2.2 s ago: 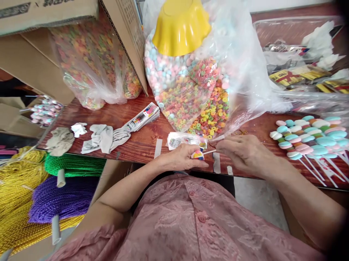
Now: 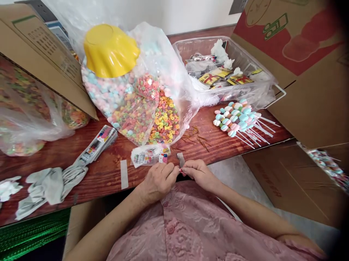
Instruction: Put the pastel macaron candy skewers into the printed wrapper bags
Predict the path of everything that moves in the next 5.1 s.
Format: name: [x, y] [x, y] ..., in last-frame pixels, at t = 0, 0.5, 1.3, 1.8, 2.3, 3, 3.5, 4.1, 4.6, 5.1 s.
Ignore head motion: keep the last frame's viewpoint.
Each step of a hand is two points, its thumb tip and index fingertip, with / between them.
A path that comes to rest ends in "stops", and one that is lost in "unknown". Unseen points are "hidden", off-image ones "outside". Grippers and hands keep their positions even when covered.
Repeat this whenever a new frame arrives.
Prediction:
wrapped pastel macaron skewer: [170, 173] [168, 162] [154, 163] [153, 163] [158, 159] [149, 186] [149, 188] [166, 168] [140, 162] hidden
gold twist tie: hidden [205, 147] [160, 155] [157, 154] [161, 155] [159, 175] [158, 187] hidden hidden hidden
left hand: [176, 174]/[178, 173] [176, 157]/[176, 163] [159, 162]/[158, 170] [160, 158]/[157, 168] [162, 157]/[162, 166] [161, 179]/[164, 180] [145, 202]/[148, 196] [145, 149]/[148, 135] [140, 167]/[146, 165] [101, 233]/[106, 221]
right hand: [181, 169]/[183, 178] [207, 147]/[208, 150] [169, 160]/[158, 157] [165, 161]/[158, 155] [164, 165]/[164, 157] [168, 172]/[156, 179] [161, 186]/[162, 188] [149, 163]/[153, 170] [143, 162]/[147, 166] [149, 184]/[149, 188]

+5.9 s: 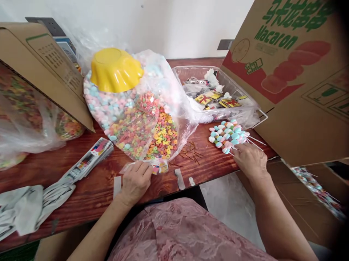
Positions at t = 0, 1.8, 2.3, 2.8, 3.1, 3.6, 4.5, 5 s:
pastel macaron skewer: hidden hidden [215, 127] [192, 152] [174, 170] [167, 174] [162, 181] [159, 179]
printed clear wrapper bag: [146, 167] [147, 166] [147, 166] [149, 170] [145, 170] [142, 171] [141, 179] [142, 178]
left hand: [149, 171]/[151, 171] [148, 172]/[152, 169] [148, 173]/[150, 173] [145, 169]/[146, 173] [147, 172]/[148, 171] [148, 173]/[149, 173] [157, 187]/[152, 182] [154, 180]/[150, 178]

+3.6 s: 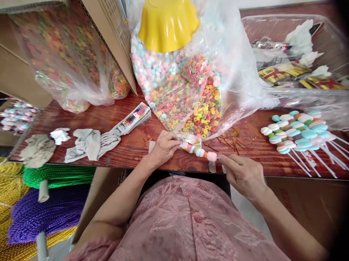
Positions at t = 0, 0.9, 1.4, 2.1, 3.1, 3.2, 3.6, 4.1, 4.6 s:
pastel macaron skewer: [200, 152] [200, 156] [196, 154] [199, 157] [188, 158] [189, 160] [181, 145] [183, 163] [176, 170]
printed clear wrapper bag: [177, 142] [176, 148] [177, 147] [185, 156] [189, 158] [189, 160] [183, 145] [183, 163] [176, 170]
left hand: [181, 145]/[182, 146] [190, 161]/[185, 155] [187, 154]/[183, 150] [202, 176]/[195, 165] [203, 151]/[196, 158] [206, 150]/[196, 158] [193, 134]/[192, 134] [190, 147]/[186, 156] [194, 152]/[182, 162]
right hand: [227, 162]/[217, 158] [226, 161]/[215, 157] [223, 160]/[215, 163] [220, 157]/[216, 155] [208, 150]/[205, 151] [205, 151]/[202, 155] [194, 144]/[196, 131] [192, 145]/[189, 147] [202, 147]/[194, 143]

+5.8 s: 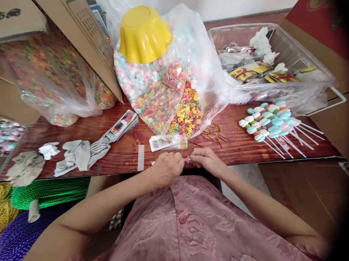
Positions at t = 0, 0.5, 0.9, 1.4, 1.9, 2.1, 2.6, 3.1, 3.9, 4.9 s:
pastel macaron skewer: [172, 162] [168, 168] [169, 168] [171, 170] [167, 162] [173, 156] [165, 182] [159, 183] [165, 153] [147, 193]
printed clear wrapper bag: [172, 162] [168, 168] [169, 168] [171, 170] [167, 162] [173, 156] [165, 182] [159, 183] [165, 153] [147, 193]
gold twist tie: hidden [205, 139] [208, 140] [179, 150] [179, 153] [184, 151] [183, 173] [179, 180] [176, 166] hidden
left hand: [179, 164]/[177, 165] [180, 155]/[177, 161] [182, 157]/[178, 163] [180, 157]/[177, 163] [177, 151]/[172, 162] [184, 155]/[178, 165] [185, 184]/[182, 187] [177, 201]/[172, 196] [167, 165]/[163, 160] [135, 175]/[141, 159]
right hand: [192, 156]/[193, 162] [204, 143]/[203, 146] [211, 142]/[209, 142] [184, 156]/[174, 153] [185, 157]/[185, 151] [184, 159]/[187, 157] [193, 179]/[187, 184] [190, 189]/[180, 190] [181, 163]/[180, 168] [136, 177]/[140, 173]

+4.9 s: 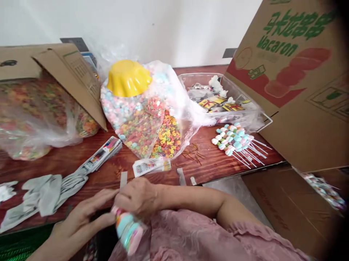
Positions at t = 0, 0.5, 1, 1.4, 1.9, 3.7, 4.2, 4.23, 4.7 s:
pastel macaron skewer: hidden hidden hidden hidden hidden [233, 125] [234, 134] [234, 134] [214, 146]

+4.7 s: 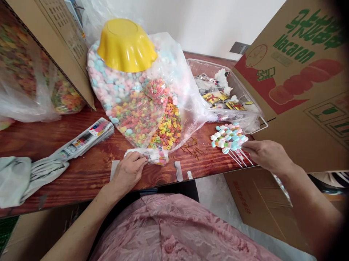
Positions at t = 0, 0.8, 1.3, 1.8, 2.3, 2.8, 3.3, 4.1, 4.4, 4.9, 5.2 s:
pastel macaron skewer: [216, 143] [177, 160] [172, 171] [164, 175] [160, 186] [156, 176] [156, 177] [152, 161] [149, 155] [148, 157] [145, 153]
printed clear wrapper bag: [148, 155] [146, 158] [144, 170] [139, 179] [141, 187] [133, 182] [135, 179] [127, 149] [124, 143] [120, 147] [114, 142]
left hand: [145, 161]/[148, 163] [147, 164]/[145, 167] [155, 175]/[157, 166] [162, 183]/[157, 179] [164, 195]/[150, 186] [150, 183]/[145, 180] [156, 186]/[152, 177] [126, 125]/[131, 136] [119, 122]/[130, 140] [136, 134]/[132, 145] [115, 124]/[127, 144]

